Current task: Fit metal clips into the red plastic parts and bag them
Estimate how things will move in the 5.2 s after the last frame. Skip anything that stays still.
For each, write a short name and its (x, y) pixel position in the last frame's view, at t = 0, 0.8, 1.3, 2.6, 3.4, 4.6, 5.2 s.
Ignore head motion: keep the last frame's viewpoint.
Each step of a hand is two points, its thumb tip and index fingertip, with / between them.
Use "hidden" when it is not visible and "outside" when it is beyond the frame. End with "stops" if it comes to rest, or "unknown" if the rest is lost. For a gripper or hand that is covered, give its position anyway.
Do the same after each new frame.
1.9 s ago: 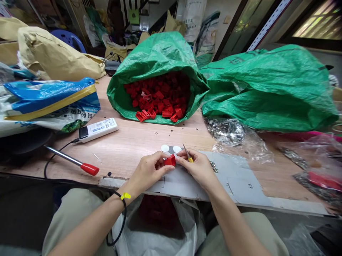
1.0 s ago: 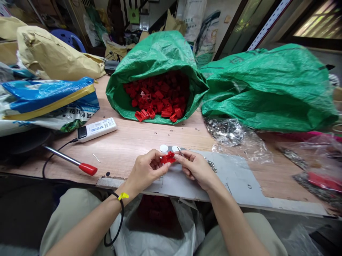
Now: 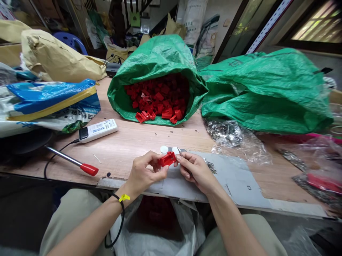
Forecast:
red plastic part: (168, 159) (170, 165) (166, 162) (168, 164) (169, 165) (170, 165) (171, 167)
small yellow-handled screwdriver: (182, 156) (186, 160) (212, 165) (207, 169) (187, 164) (187, 168) (186, 168)
left hand: (165, 165)/(164, 160) (171, 173)/(170, 159) (169, 166)/(170, 161) (169, 167)/(170, 160) (169, 170)/(169, 163) (170, 169)/(172, 162) (171, 170)/(175, 164)
right hand: (176, 154)/(177, 164) (175, 162)/(173, 162) (202, 165)/(203, 170) (203, 172)/(202, 175) (179, 161)/(180, 166) (181, 167)/(179, 171) (181, 165)/(180, 174)

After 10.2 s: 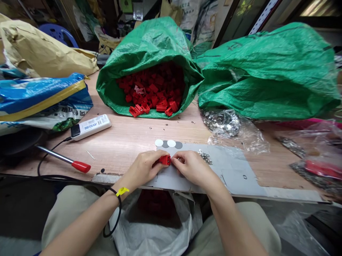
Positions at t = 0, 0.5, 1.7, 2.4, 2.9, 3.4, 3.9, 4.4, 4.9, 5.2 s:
red plastic part: (165, 160) (161, 152) (157, 163) hidden hidden hidden hidden hidden hidden hidden
red plastic part: hidden hidden hidden (168, 110) (150, 144) (162, 158) stops
small yellow-handled screwdriver: (180, 161) (180, 157) (174, 161) (174, 114) (165, 152) (232, 160) hidden hidden hidden hidden
handful of metal clips: hidden hidden hidden hidden hidden hidden hidden hidden (245, 126) (252, 116)
left hand: (165, 163)/(170, 160) (163, 156)/(161, 148) (159, 152)/(151, 167) (167, 195)/(168, 196) (149, 141)/(151, 136) (163, 163)/(166, 157) (163, 163)/(168, 154) stops
right hand: (173, 158)/(173, 167) (175, 155)/(173, 160) (172, 160)/(161, 156) (169, 115)/(171, 116) (152, 150)/(152, 149) (218, 155)/(214, 154) (241, 134)/(236, 133) (227, 128)/(230, 127) (239, 123)/(240, 128) (241, 111)/(237, 122)

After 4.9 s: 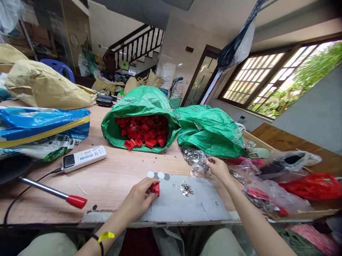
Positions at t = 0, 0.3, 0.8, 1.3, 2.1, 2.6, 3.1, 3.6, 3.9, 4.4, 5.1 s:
small yellow-handled screwdriver: hidden hidden hidden hidden (170, 179) (167, 178) (167, 179) (166, 183) (167, 183) (179, 183) (166, 182)
handful of metal clips: (208, 161) (209, 155) (170, 166) stops
left hand: (155, 193)/(160, 184) (155, 193)/(160, 185) (155, 194)/(160, 186) (154, 195)/(159, 189) (151, 187)/(156, 182) (148, 185)/(154, 179) (149, 185)/(156, 179) (149, 187)/(155, 181) (152, 189)/(154, 181) (155, 193)/(157, 187) (154, 194)/(153, 189)
right hand: (204, 159)/(206, 163) (204, 151)/(203, 158) (181, 157)/(181, 161) (184, 169)/(183, 169) (158, 180)/(160, 178) (158, 179)/(158, 180) (159, 177)/(159, 184) (158, 179)/(155, 184) (160, 183)/(160, 189) (175, 183)/(175, 187) (158, 181)/(158, 187)

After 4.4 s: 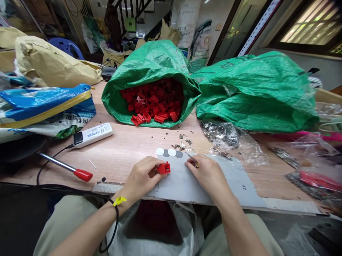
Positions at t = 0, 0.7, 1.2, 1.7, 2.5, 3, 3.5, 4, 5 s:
small yellow-handled screwdriver: (194, 162) (177, 161) (178, 164) (178, 172) (178, 172) (179, 172) (180, 171) (180, 171) (178, 173)
right hand: (190, 162)/(189, 166) (167, 159)/(168, 165) (173, 163)/(176, 172) (177, 172)/(170, 171) (177, 172)/(168, 170) (177, 172)/(167, 170) (176, 171)/(166, 169) (176, 170)/(167, 171) (174, 172)/(170, 174)

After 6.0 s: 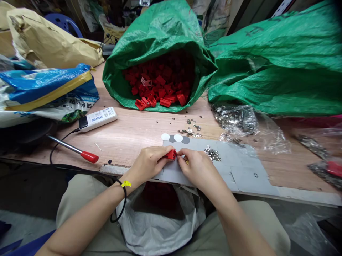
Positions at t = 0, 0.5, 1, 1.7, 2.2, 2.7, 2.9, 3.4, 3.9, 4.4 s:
red plastic part: (170, 154) (169, 151) (158, 141) (157, 155) (157, 157) (156, 152) (153, 147) (157, 152) stops
small yellow-handled screwdriver: (184, 157) (186, 155) (181, 152) (179, 165) (179, 168) (180, 159) (180, 148) (180, 159) (177, 162) hidden
left hand: (169, 156)/(176, 151) (170, 155)/(170, 145) (156, 139)/(155, 149) (162, 144)/(154, 158) (163, 149)/(151, 159) (158, 142)/(149, 155) (155, 138)/(147, 152) (161, 144)/(153, 153) (159, 141)/(154, 155) (162, 146)/(156, 159)
right hand: (181, 156)/(176, 158) (180, 155)/(175, 157) (174, 153)/(170, 140) (171, 164)/(161, 153) (172, 166)/(159, 160) (174, 156)/(164, 149) (174, 151)/(169, 143) (169, 153)/(167, 150) (166, 153)/(159, 142) (175, 147)/(165, 142)

